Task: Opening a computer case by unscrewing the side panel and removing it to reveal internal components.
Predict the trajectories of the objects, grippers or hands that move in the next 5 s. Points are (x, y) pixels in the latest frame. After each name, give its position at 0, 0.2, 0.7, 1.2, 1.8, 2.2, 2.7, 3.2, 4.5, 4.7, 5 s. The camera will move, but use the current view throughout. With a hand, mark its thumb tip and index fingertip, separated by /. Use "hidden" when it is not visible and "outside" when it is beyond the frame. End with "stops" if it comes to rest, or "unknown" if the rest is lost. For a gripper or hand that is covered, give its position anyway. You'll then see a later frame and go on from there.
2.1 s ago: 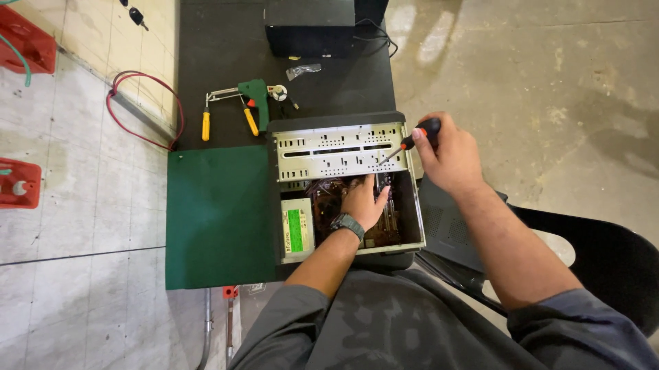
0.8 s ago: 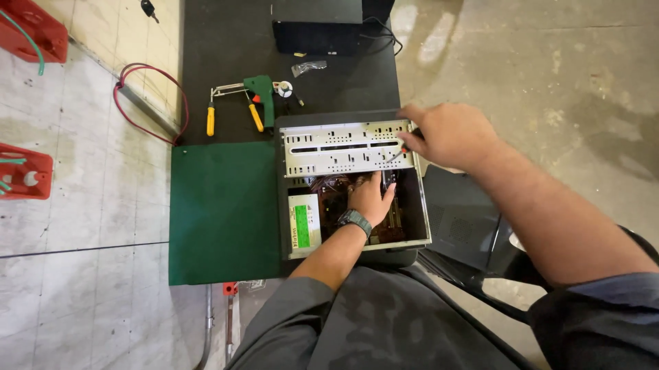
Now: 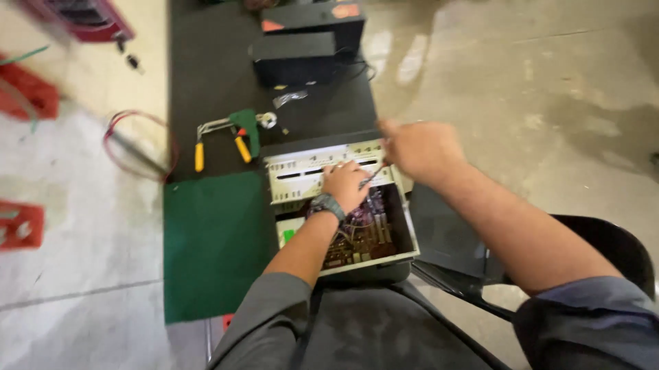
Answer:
screwdriver with black and orange handle: (385, 163) (392, 157) (391, 162) (381, 158) (388, 153) (397, 163) (397, 164) (395, 157) (449, 169) (454, 172) (455, 175)
right hand: (391, 145)/(394, 135) (382, 163)/(389, 137) (392, 146)/(407, 137) (384, 149)/(393, 130) (378, 151)/(400, 138) (394, 157)/(408, 140) (399, 154)/(400, 143) (400, 167)/(397, 136) (465, 167)/(469, 160) (472, 170)/(476, 164) (473, 174)/(476, 170)

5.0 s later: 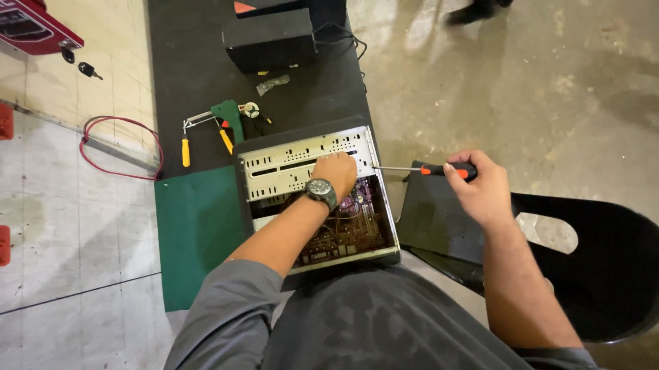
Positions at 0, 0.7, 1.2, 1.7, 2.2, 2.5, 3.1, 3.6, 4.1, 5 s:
screwdriver with black and orange handle: (428, 170) (437, 169) (440, 175) (431, 171) (418, 176) (411, 189) (419, 210) (424, 205) (475, 189) (395, 212)
left hand: (349, 169)/(346, 173) (348, 168)/(347, 171) (356, 168)/(357, 173) (329, 159)/(329, 176) (191, 231)/(199, 239) (182, 221)/(184, 220) (164, 193)/(168, 193) (165, 193)/(163, 193) (221, 220)/(224, 224) (365, 188)/(356, 200)
right hand: (447, 168)/(452, 163) (463, 170)/(464, 166) (465, 173)/(466, 172) (456, 169)/(455, 170) (443, 176)/(444, 177) (435, 189)/(435, 192) (442, 218)/(440, 219) (448, 210)/(446, 211) (496, 162)/(499, 173) (382, 216)/(390, 206)

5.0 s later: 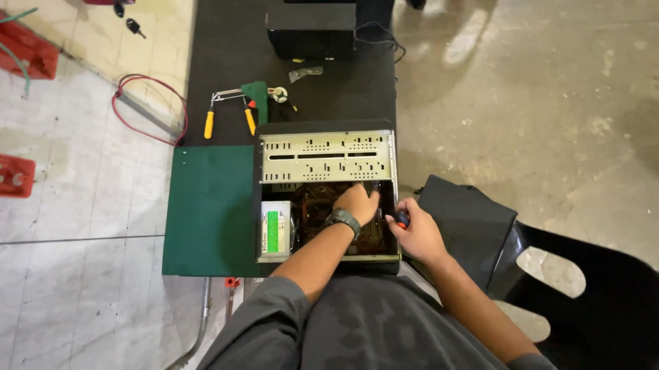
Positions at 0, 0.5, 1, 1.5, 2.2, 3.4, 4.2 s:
screwdriver with black and orange handle: (402, 220) (402, 224) (403, 262) (383, 242) (382, 235) (472, 286) (438, 270)
silver hard disk drive: (371, 188) (367, 200) (360, 197) (361, 198) (359, 194) (362, 207) (179, 189)
left hand: (376, 191)/(365, 202) (376, 221)/(362, 223) (365, 219)/(361, 224) (362, 220)/(364, 226) (370, 217)/(356, 211) (359, 236)/(350, 220) (187, 202)/(190, 201)
right hand: (387, 221)/(397, 214) (389, 220)/(395, 216) (357, 204)/(373, 206) (357, 202)/(369, 209) (355, 199)/(371, 206) (456, 240)/(450, 242) (435, 221)/(428, 223)

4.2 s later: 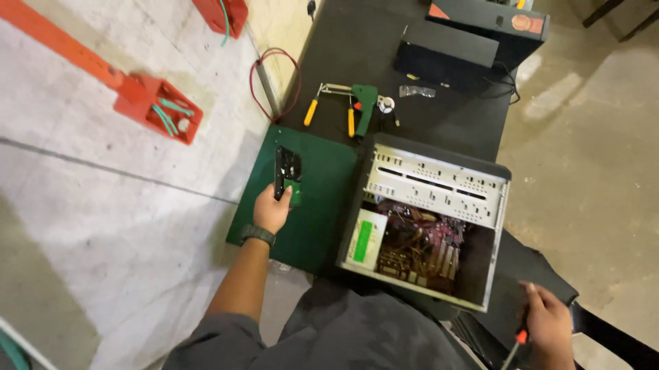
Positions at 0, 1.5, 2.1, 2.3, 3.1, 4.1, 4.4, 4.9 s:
screwdriver with black and orange handle: (521, 337) (535, 308) (537, 265) (526, 269) (371, 338) (358, 333) stops
silver hard disk drive: (285, 173) (299, 155) stops
left hand: (291, 188)/(290, 187) (331, 180)/(326, 169) (385, 259)/(390, 229) (388, 288)/(397, 238) (370, 267)/(382, 256) (372, 287)/(381, 258) (370, 286)/(382, 259) (368, 296)/(379, 260)
right hand: (531, 287)/(519, 286) (560, 306)/(579, 292) (552, 263)/(538, 267) (542, 281)/(521, 281) (362, 353)/(368, 345) (350, 351)/(350, 340) (343, 350)/(351, 345) (361, 346)/(349, 343)

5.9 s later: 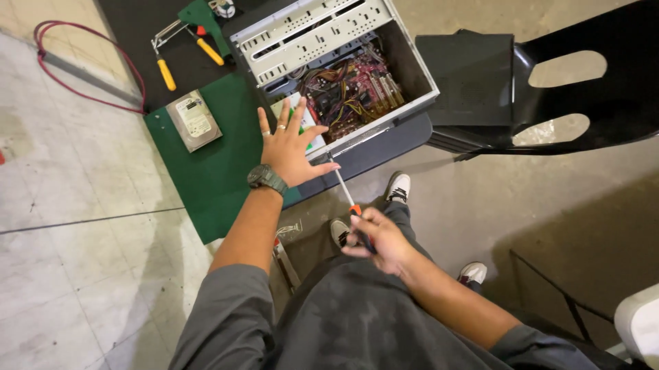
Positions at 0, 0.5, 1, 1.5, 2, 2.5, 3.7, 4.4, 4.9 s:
screwdriver with black and orange handle: (355, 211) (356, 213) (355, 212) (350, 213) (350, 216) (351, 215) (415, 225) (421, 201) (384, 198)
small silver screw: hidden hidden hidden (327, 157) (328, 159) (328, 160) hidden (201, 174) (204, 173)
left hand: (338, 167)/(323, 130) (331, 173)/(324, 131) (320, 171)/(326, 166) (323, 158)/(328, 157) (325, 158)/(330, 156) (326, 158)/(331, 156) (253, 193)/(256, 193) (205, 169)/(203, 171) (311, 182)/(313, 179)
right hand: (350, 218)/(352, 223) (349, 217)/(356, 217) (350, 219)/(359, 215) (346, 216)/(349, 221) (347, 222)/(345, 227) (354, 216)/(352, 224) (412, 231)/(424, 230) (416, 209)/(428, 206) (382, 209)/(387, 199)

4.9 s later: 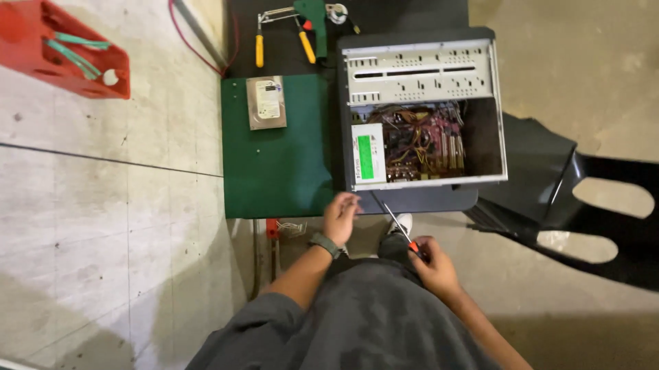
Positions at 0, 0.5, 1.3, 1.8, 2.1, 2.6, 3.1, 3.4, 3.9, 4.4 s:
screwdriver with black and orange handle: (413, 246) (373, 246) (359, 254) (361, 253) (366, 252) (359, 253) (356, 252) (360, 251) (364, 251) (394, 259)
small silver screw: hidden hidden hidden (357, 196) (357, 194) (356, 192) (355, 192) (355, 193) (354, 193) (318, 199)
left hand: (354, 203)/(356, 201) (356, 203)/(368, 199) (348, 195)/(343, 188) (349, 201)/(354, 197) (352, 198)/(361, 192) (351, 195)/(360, 192) (350, 195)/(359, 191) (351, 194)/(356, 192) (355, 193)/(355, 192) (314, 201)/(317, 202)
right hand: (408, 255)/(415, 247) (374, 253)/(366, 249) (355, 257)/(355, 258) (371, 249)/(362, 259) (364, 250)/(364, 254) (363, 249)/(357, 255) (358, 253)/(353, 257) (356, 252)/(360, 252) (356, 258)/(365, 256) (390, 266)/(397, 257)

